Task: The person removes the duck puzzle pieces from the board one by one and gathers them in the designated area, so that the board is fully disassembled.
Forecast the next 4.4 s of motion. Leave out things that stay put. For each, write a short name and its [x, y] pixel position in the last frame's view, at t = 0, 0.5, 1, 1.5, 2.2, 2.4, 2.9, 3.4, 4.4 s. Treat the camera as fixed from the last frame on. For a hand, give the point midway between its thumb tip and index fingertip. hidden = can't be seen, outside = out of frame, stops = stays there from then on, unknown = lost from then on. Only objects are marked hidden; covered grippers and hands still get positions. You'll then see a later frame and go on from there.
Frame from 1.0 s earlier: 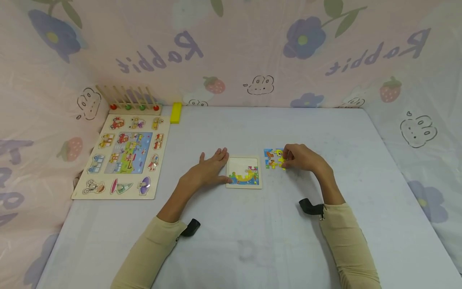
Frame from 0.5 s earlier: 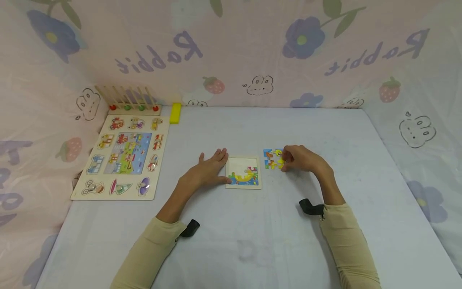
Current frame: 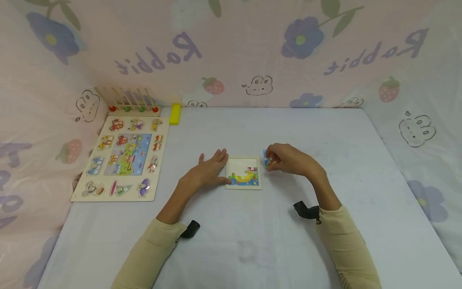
pink and yellow duck tail puzzle piece: [252, 172] [252, 171] [252, 171] [251, 170] [265, 155] [278, 147] [295, 163] [296, 163] hidden
right hand: [270, 165] [253, 176] [254, 176] [254, 173] [267, 157] [281, 148] [299, 160] [299, 163] [264, 165]

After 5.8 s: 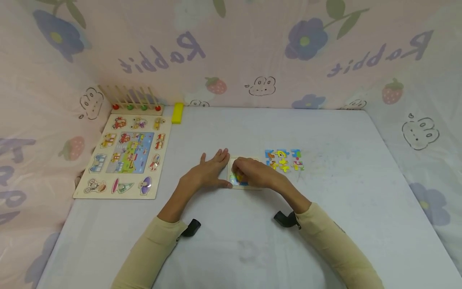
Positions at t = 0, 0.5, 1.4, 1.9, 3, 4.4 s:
blue and green corner puzzle piece: [235, 179] [234, 178] [238, 174] [241, 173] [274, 177] [272, 175]
right hand: [240, 177] [239, 180] [241, 171] [244, 169] [277, 172] [275, 179]

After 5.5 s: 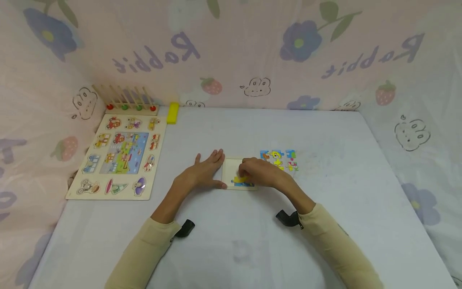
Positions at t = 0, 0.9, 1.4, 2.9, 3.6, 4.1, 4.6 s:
yellow and blue duck belly puzzle piece: [239, 181] [240, 180] [243, 179] [278, 176] [280, 176] [279, 176] hidden
right hand: [245, 181] [246, 180] [249, 180] [284, 178] [286, 180] [285, 179] [259, 176]

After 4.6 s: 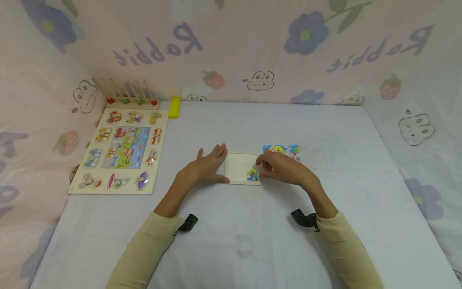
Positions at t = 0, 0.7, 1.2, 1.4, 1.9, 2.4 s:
blue and yellow corner puzzle piece: [252, 175] [252, 175] [251, 175] [259, 165] [299, 165] [301, 170]
right hand: [262, 172] [255, 178] [255, 174] [264, 163] [303, 164] [305, 172]

